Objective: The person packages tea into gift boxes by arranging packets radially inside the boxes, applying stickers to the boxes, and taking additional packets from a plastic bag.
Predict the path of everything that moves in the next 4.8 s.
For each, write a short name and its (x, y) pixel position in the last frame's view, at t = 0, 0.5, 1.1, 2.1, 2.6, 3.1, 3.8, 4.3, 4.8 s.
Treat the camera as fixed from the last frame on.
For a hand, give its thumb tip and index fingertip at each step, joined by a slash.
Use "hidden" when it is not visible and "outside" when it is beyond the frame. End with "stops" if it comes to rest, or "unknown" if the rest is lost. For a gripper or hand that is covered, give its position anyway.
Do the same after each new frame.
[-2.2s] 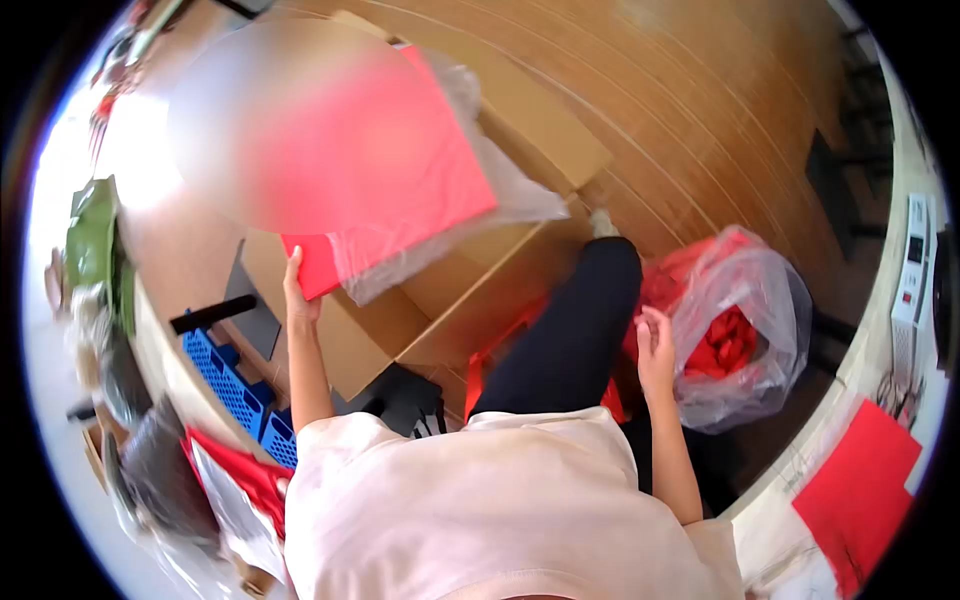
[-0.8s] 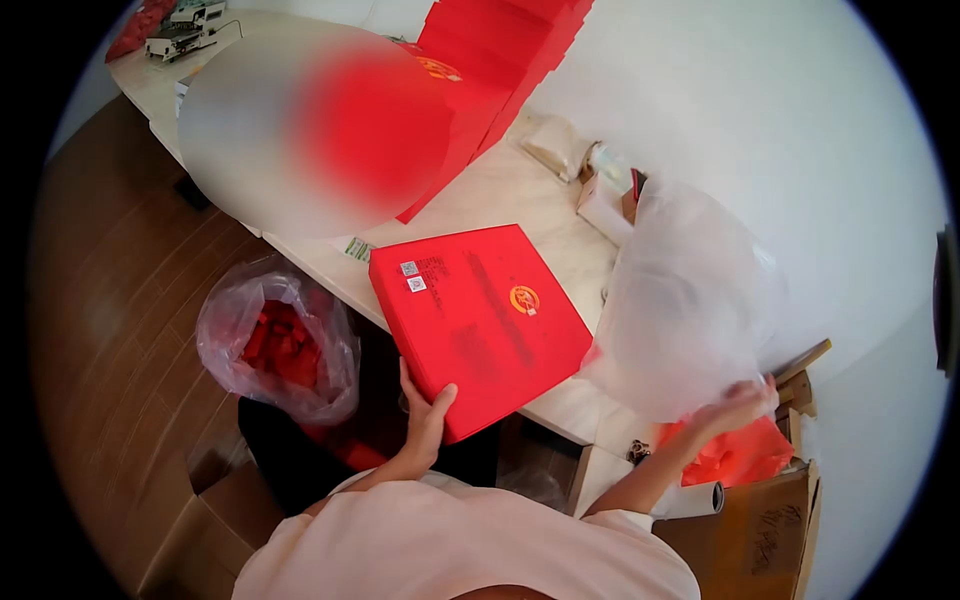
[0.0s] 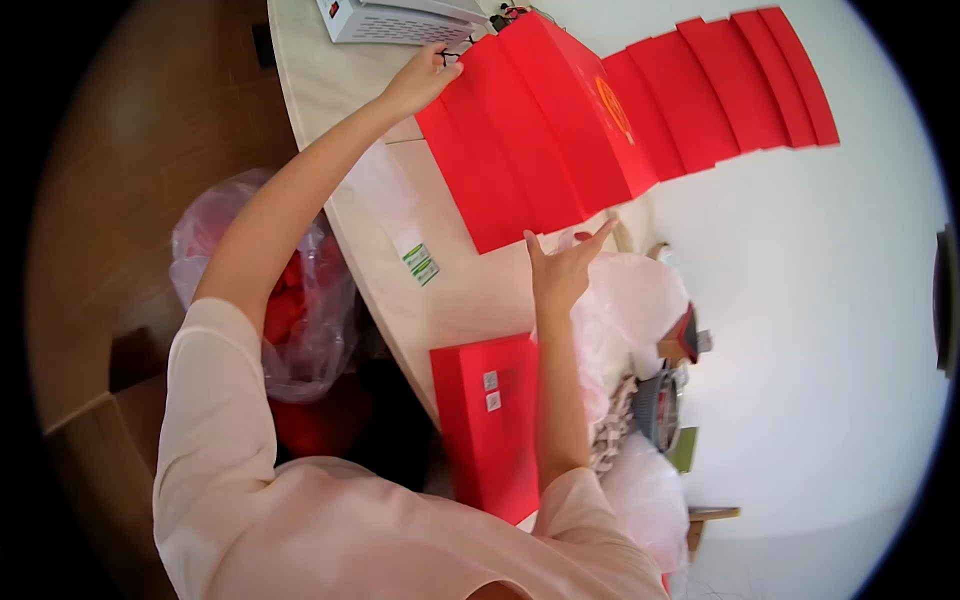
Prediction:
thin translucent plastic sleeve: (622, 315) (569, 268) (556, 246) (557, 288) (594, 277) (558, 275) (515, 278) (528, 268) (545, 260)
closed red gift box with gold logo: (585, 112) (581, 112) (632, 68) (598, 124) (654, 99) (591, 125) (609, 110) (599, 94) (588, 121)
closed red gift box with gold logo: (528, 132) (530, 133) (580, 96) (535, 150) (535, 150) (535, 150) (560, 131) (557, 121) (546, 141)
closed red gift box with gold logo: (492, 154) (492, 154) (492, 154) (492, 154) (492, 154) (492, 154) (525, 151) (530, 148) (510, 155)
left hand: (460, 61)/(444, 46) (464, 69)/(467, 52) (497, 22)/(510, 8) (523, 29)/(513, 42) outside (464, 55)/(461, 64) (453, 52)/(460, 74) (450, 65)/(457, 87) (431, 51)/(428, 51)
right hand: (525, 233)/(612, 220) (530, 221)/(619, 207) (613, 202)/(660, 180) (618, 205)/(610, 218) (682, 189)/(658, 201) (526, 253)/(548, 246) (555, 225)/(572, 228) (575, 216)/(578, 228) (616, 225)/(610, 220)

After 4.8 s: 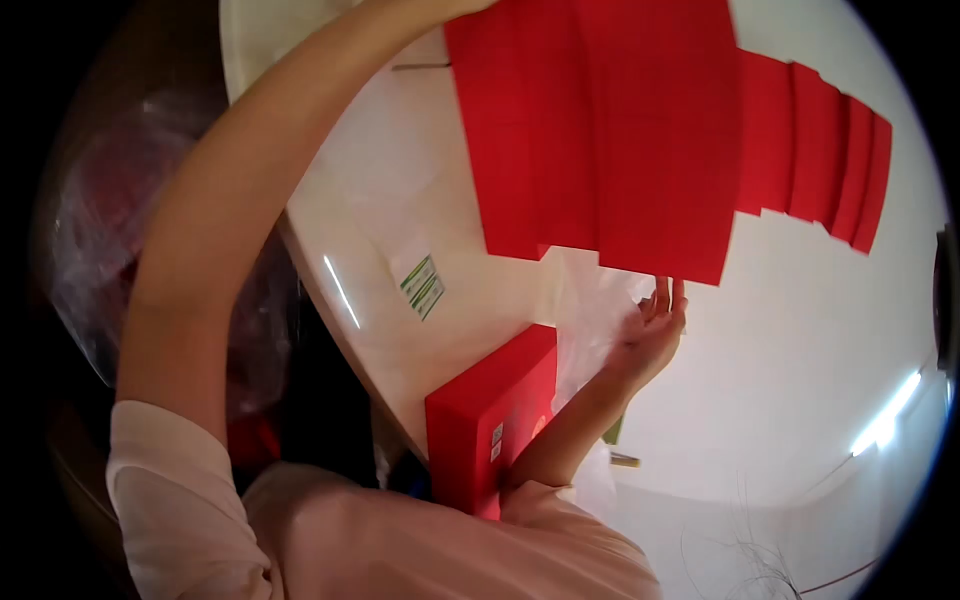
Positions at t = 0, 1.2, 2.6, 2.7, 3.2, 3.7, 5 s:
red tea gift box with split lid: (489, 420) (489, 420) (476, 414) (479, 425) (506, 482) (540, 446) (540, 446)
thin translucent plastic sleeve: (597, 315) (583, 525) (578, 475) stops
closed red gift box with gold logo: (698, 142) (658, 134) stops
closed red gift box with gold logo: (630, 135) (561, 97) stops
closed red gift box with gold logo: (567, 127) (492, 86) stops
white sticker backing strip: (402, 240) (402, 240) (402, 240) (402, 240) (402, 240) (431, 260) (505, 218)
green label sticker: (427, 295) (427, 295) (427, 295) (427, 295) (427, 295) (427, 295) (509, 442)
left hand: outside (584, 524)/(599, 520) (486, 391)/(494, 366) (497, 438)/(486, 408) (457, 429)/(436, 390) (427, 339)/(415, 306) (560, 332)/(576, 291)
right hand: (690, 300)/(674, 276) (582, 533)/(575, 531) (581, 475)/(584, 468) (545, 449)/(549, 440) (503, 531)/(528, 514) (542, 478)/(542, 469) (564, 487)/(560, 483)

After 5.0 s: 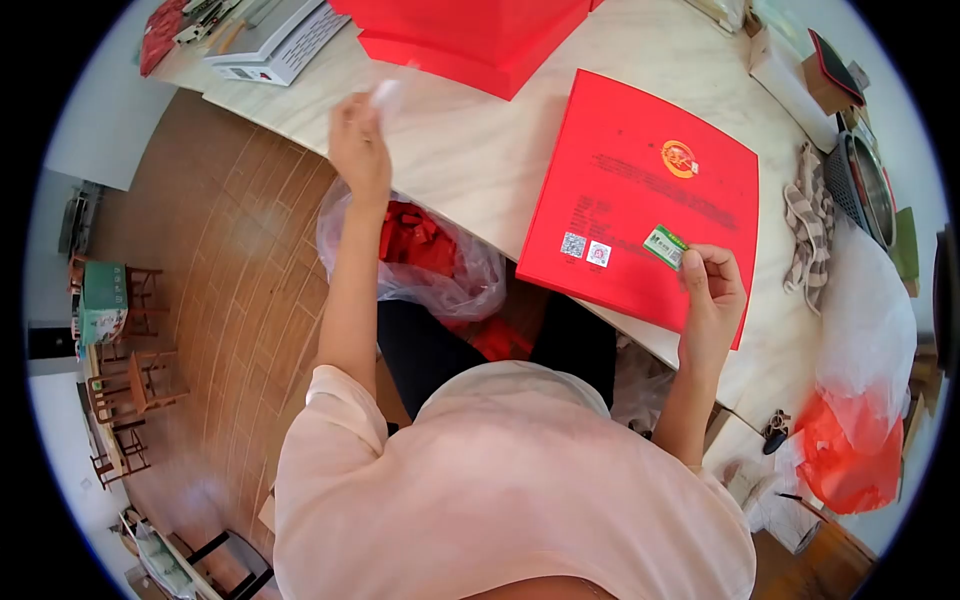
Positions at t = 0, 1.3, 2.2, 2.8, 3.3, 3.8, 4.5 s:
red tea gift box with split lid: (645, 207) (645, 207) (645, 207) (662, 216) (796, 207) (673, 220) (622, 260)
white sticker backing strip: (390, 94) (408, 73) stops
green label sticker: (667, 247) (625, 266) (621, 262) (642, 279) hidden hidden hidden
left hand: (374, 109)/(370, 92) (575, 263)/(592, 253) (632, 356)/(661, 279) (551, 275)/(547, 233) (533, 295)/(547, 280) (536, 304)/(517, 249) (469, 271)/(493, 272)
right hand: (688, 255)/(688, 253) (652, 262)/(651, 264) (734, 274)/(740, 270) (573, 318)/(597, 284) (830, 279)/(873, 267) (787, 352)/(771, 333) (710, 396)/(664, 387)

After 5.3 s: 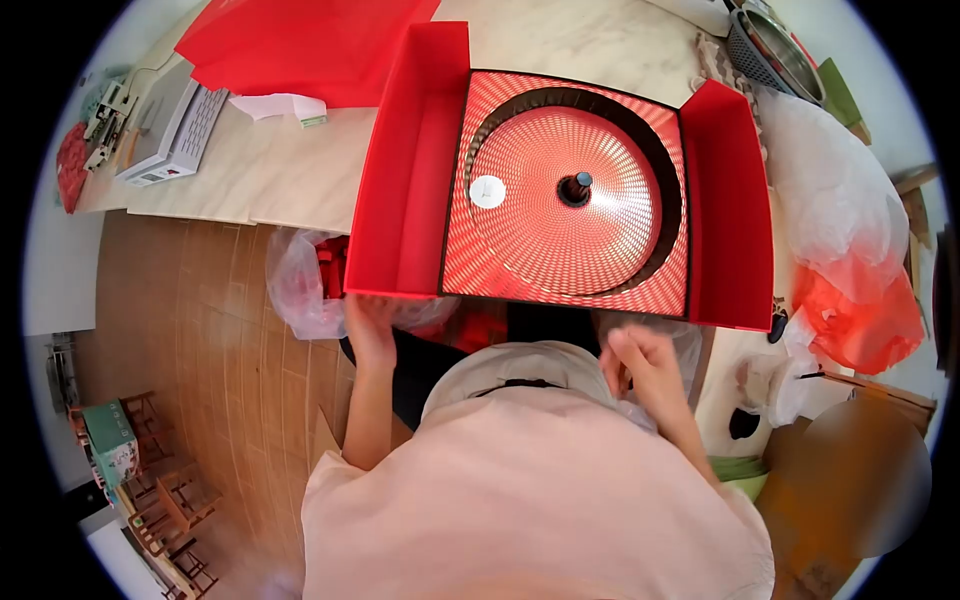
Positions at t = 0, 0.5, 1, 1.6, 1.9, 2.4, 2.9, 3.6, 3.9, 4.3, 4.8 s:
round red badge with white back: (487, 190) (484, 189) (556, 297) (582, 298) (565, 280) (561, 278) (575, 282) (581, 283) (576, 287) (545, 268) (536, 287)
tiny white adhesive liner: hidden hidden hidden hidden hidden hidden hidden hidden (580, 288) (616, 312) hidden
left hand: (350, 282)/(370, 266) (350, 352)/(354, 340) (513, 326)/(503, 299) (568, 303)/(563, 301) (552, 300)/(547, 283) (552, 301)/(554, 280) (553, 297)/(551, 284) (564, 306)/(562, 290) (558, 303)/(556, 289) (523, 280)/(518, 268) (524, 296)/(518, 286)
right hand: (611, 340)/(604, 365) (487, 214)/(499, 162) (547, 316)/(551, 303) (589, 298)/(597, 288) (573, 292)/(579, 277) (566, 291)/(571, 279) (587, 288)/(595, 282) (579, 295)/(588, 288) (579, 289)/(591, 282) (619, 317)/(627, 314) (656, 397)/(651, 399)

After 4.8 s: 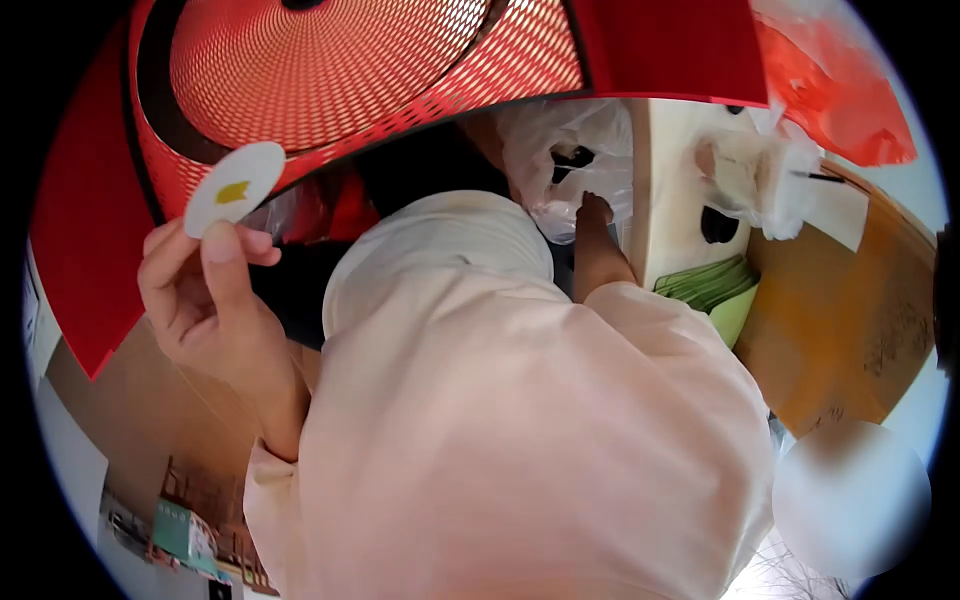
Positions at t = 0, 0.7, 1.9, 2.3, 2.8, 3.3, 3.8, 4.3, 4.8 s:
round red badge with white back: (234, 190) (303, 190) (269, 49) outside outside outside outside hidden hidden
left hand: (216, 227)/(198, 219) (270, 206)/(251, 210) (230, 75)/(247, 88) outside/(259, 6) outside outside outside (196, 386)/(205, 364) (261, 364)/(258, 353)
right hand: (590, 190)/(586, 193) (466, 178)/(459, 169) (313, 13)/(332, 19) outside outside outside outside (213, 420)/(205, 428) (238, 246)/(234, 231)

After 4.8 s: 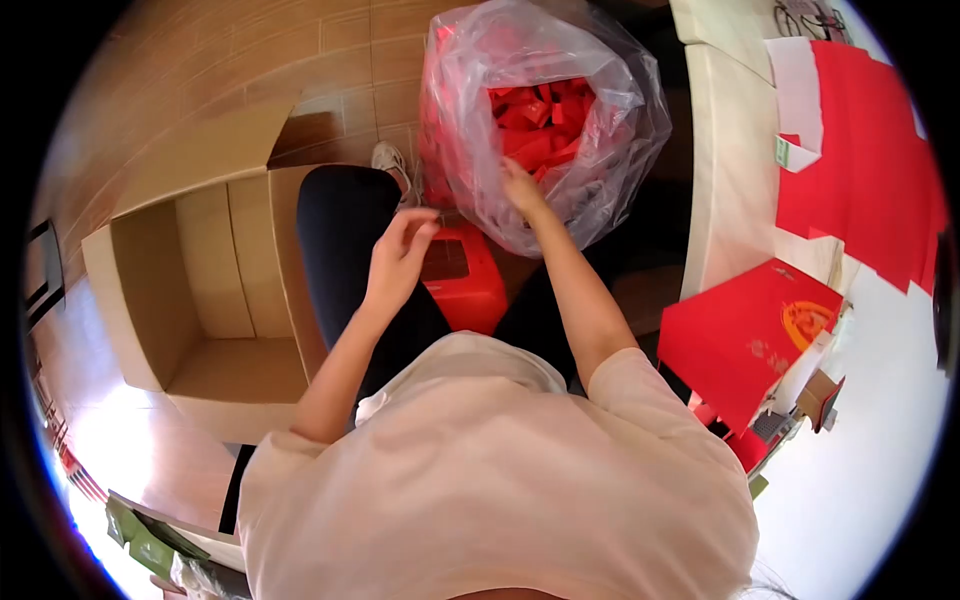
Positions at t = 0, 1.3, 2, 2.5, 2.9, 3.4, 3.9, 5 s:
bunch of red tea packets: hidden (493, 139) (505, 125) (495, 128) (501, 128) (497, 131) (496, 133) (746, 491)
left hand: (426, 225)/(434, 217) (507, 121)/(495, 118) (528, 142)/(489, 95) (524, 128)/(479, 113) (522, 113)/(493, 113) (512, 109)/(479, 117) (510, 116)/(489, 119) (716, 504)/(781, 477)
right hand: (505, 165)/(516, 156) (521, 152)/(524, 145) (520, 129)/(536, 124) (539, 185)/(537, 167) (566, 133)/(554, 118) (548, 199)/(545, 182) (563, 166)/(572, 157) (757, 520)/(773, 482)

